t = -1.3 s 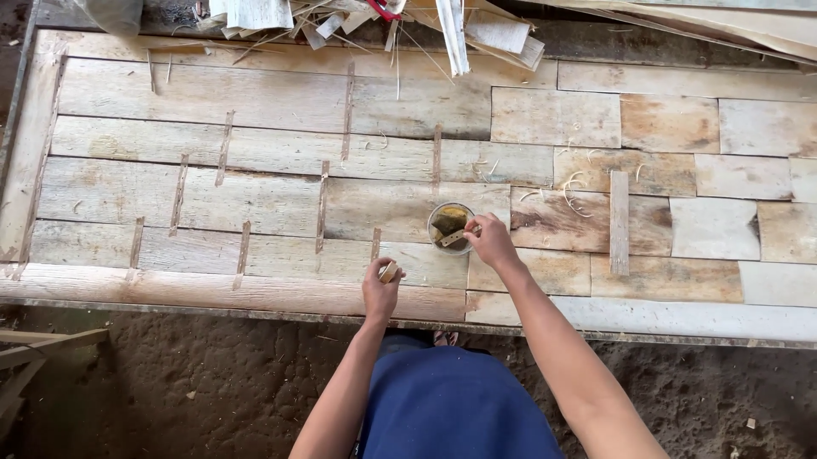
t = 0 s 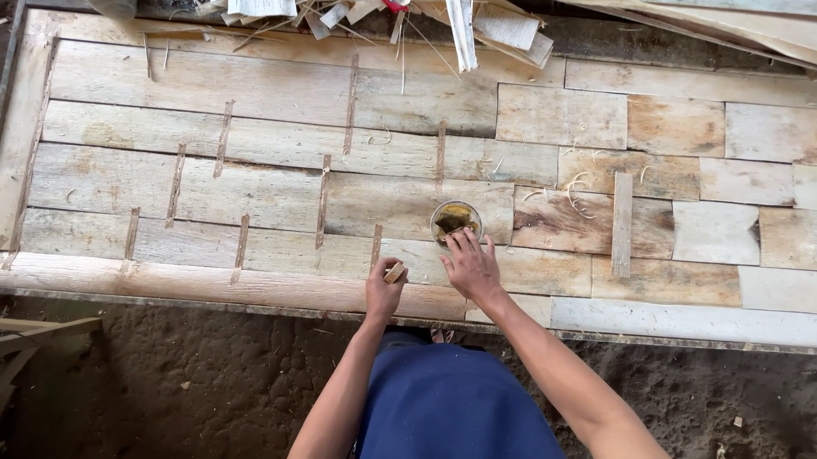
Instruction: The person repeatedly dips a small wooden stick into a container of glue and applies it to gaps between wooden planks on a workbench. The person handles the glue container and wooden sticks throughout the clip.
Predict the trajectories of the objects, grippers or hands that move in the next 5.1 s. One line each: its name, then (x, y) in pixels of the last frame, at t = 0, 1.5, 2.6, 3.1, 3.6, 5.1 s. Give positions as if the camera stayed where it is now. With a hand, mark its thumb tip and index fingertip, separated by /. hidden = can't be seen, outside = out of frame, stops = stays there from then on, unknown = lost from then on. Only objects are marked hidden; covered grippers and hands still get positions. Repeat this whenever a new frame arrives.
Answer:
roll of brown paper tape: (394, 272) (389, 272) (385, 278) (406, 295) hidden hidden
short strip of brown tape: hidden hidden (452, 239) (473, 264) (468, 302) (468, 307)
left hand: (405, 271)/(400, 262) (402, 272)/(397, 264) (398, 277)/(393, 269) (410, 298)/(411, 284) (441, 338)/(451, 323) (449, 337)/(457, 324)
right hand: (439, 257)/(447, 239) (438, 255)/(444, 239) (470, 235)/(473, 234) (478, 270)/(478, 267) (479, 305)/(479, 305) (487, 330)/(468, 303)

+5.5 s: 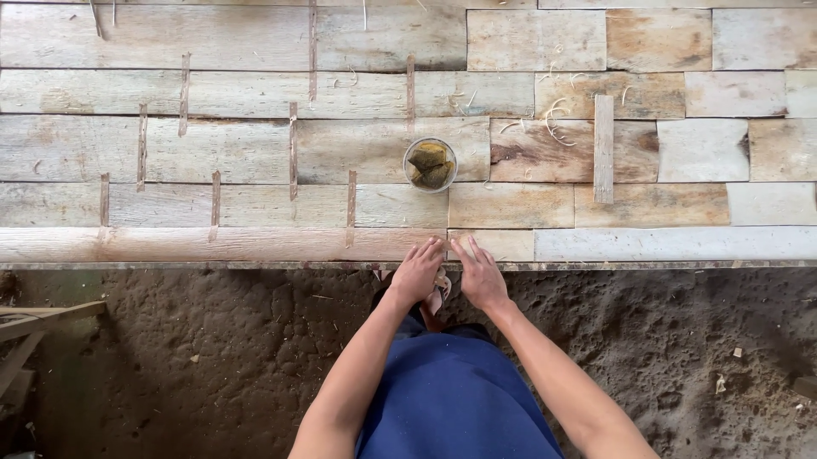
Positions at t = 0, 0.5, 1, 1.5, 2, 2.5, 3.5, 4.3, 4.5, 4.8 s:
roll of brown paper tape: hidden hidden hidden hidden (404, 208) (392, 181) (410, 245) (403, 272) stops
left hand: (432, 275)/(441, 262) (440, 275)/(445, 265) (439, 287)/(448, 273) (440, 285)/(445, 273) (416, 211)/(403, 203) (404, 186)/(394, 178) (417, 256)/(421, 231) (423, 274)/(421, 273) (422, 272)/(425, 276) (416, 271)/(423, 269)
right hand: (469, 265)/(452, 242) (469, 272)/(456, 247) (468, 274)/(456, 249) (477, 257)/(482, 262) (492, 243)/(494, 251) (514, 260)/(517, 259) (416, 263)/(420, 233) (428, 255)/(432, 237) (431, 252)/(438, 235) (448, 244)/(459, 230)

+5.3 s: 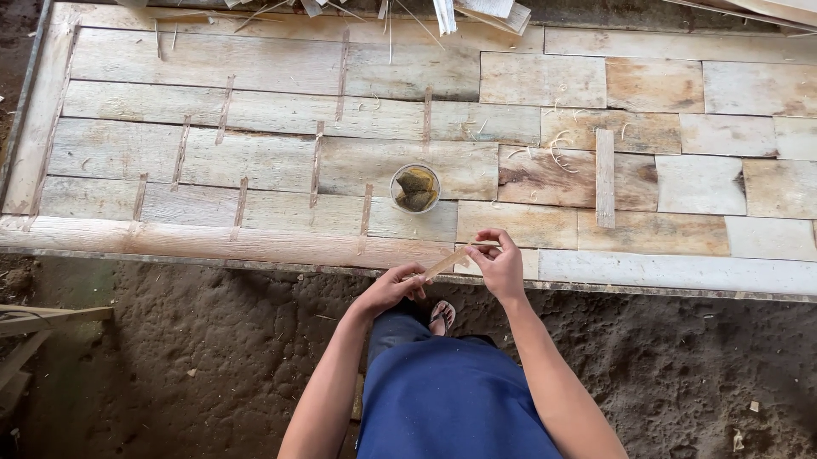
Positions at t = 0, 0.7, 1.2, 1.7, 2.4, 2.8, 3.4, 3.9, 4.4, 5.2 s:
long strip of perforated brown tape: (447, 261) (451, 257) (456, 256) (458, 260) (457, 262) (451, 273) (437, 279) (443, 272) (483, 266) hidden
left hand: (424, 279)/(431, 276) (419, 270)/(431, 269) (424, 268)/(430, 278) (424, 278)/(429, 286) (416, 281)/(426, 279) (429, 281)/(436, 278) (427, 285)/(429, 291) (415, 282)/(417, 290) (430, 285)/(430, 290) (425, 275)/(430, 279)
right hand: (467, 248)/(480, 234) (472, 242)/(485, 229) (484, 237)/(498, 225) (490, 239)/(504, 229) (498, 239)/(512, 233) (430, 282)/(429, 268) (444, 276)/(442, 269) (470, 266)/(470, 260) (428, 284)/(426, 275) (427, 277)/(427, 278)

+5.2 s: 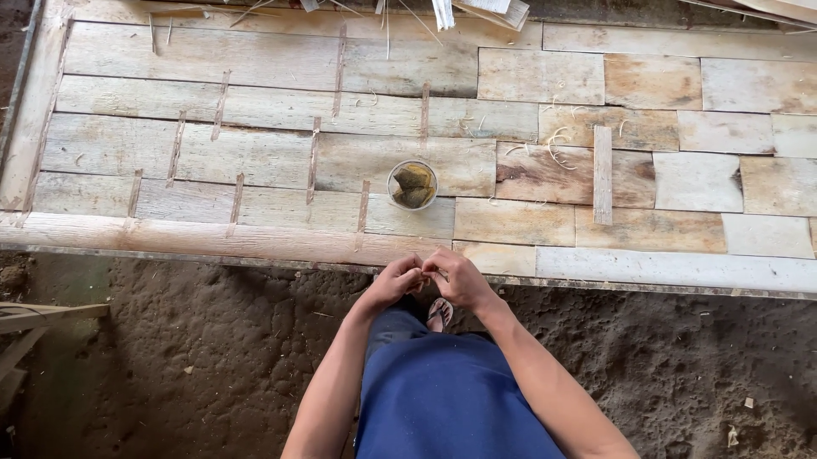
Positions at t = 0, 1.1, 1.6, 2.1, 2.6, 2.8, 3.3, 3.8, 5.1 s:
long strip of perforated brown tape: hidden (377, 155) (384, 189) (362, 187) (361, 187) (361, 188) (368, 184) (374, 178) (492, 164)
left hand: (421, 271)/(427, 276) (327, 204)/(323, 200) (344, 206)/(351, 193) (412, 227)/(415, 189) (421, 227)/(419, 186) (421, 225)/(421, 183) (419, 219)/(415, 178) (411, 217)/(408, 173) (403, 205)/(404, 204)
right hand: (423, 273)/(423, 274) (390, 130)/(394, 123) (419, 194)/(420, 191) (417, 192)/(416, 190) (425, 191)/(421, 193) (426, 191)/(421, 194) (423, 194)/(421, 199) (428, 195)/(430, 197) (506, 169)/(502, 177)

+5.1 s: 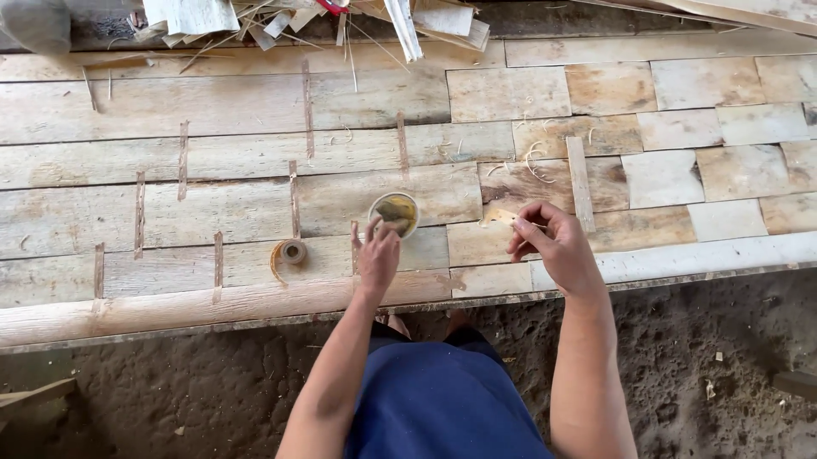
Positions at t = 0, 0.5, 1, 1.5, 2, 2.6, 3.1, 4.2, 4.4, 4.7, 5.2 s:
clear plastic cup with sponge: (394, 215) (354, 222) stops
long strip of perforated brown tape: (502, 215) (437, 250) (442, 242) (429, 240) (420, 226) (419, 230) (432, 236) (457, 233) (453, 235) (446, 230) (444, 229)
left hand: (398, 242)/(400, 242) (419, 232)/(419, 215) (443, 246)/(447, 235) (426, 239)/(425, 211) (417, 225)/(407, 206) (404, 249)/(401, 226) (416, 260)/(420, 239) (458, 296)/(444, 289) (457, 296)/(445, 290) (453, 294)/(440, 290) (449, 289)/(439, 288)
right hand: (517, 221)/(513, 227) (468, 224)/(465, 249) (447, 225)/(442, 239) (442, 212)/(448, 228) (429, 222)/(430, 218) (440, 214)/(441, 212) (448, 221)/(451, 219) (462, 181)/(462, 176) (451, 180)/(450, 176) (442, 180)/(441, 176) (442, 179)/(440, 174)

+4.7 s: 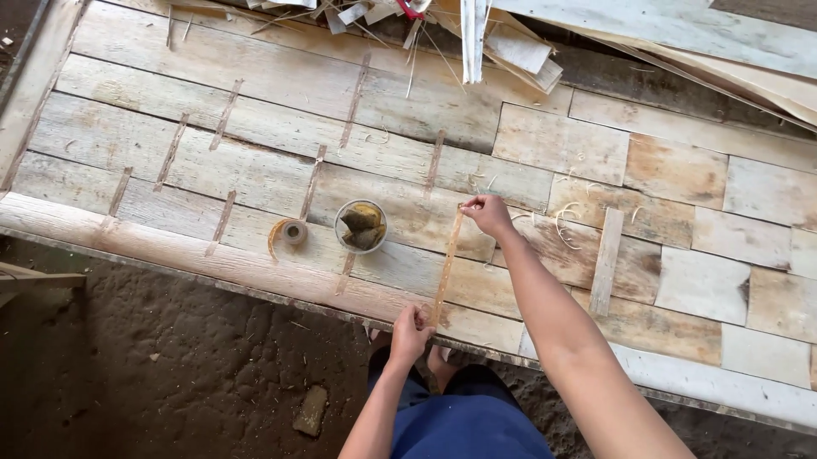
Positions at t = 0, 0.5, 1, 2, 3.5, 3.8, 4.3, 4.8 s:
right hand: (462, 213)/(463, 208) (462, 211)/(463, 206) (461, 214)/(461, 209) (459, 214)/(464, 209) (471, 267)/(449, 248) (466, 284)/(444, 264) (459, 313)/(437, 295) (453, 324)/(434, 306)

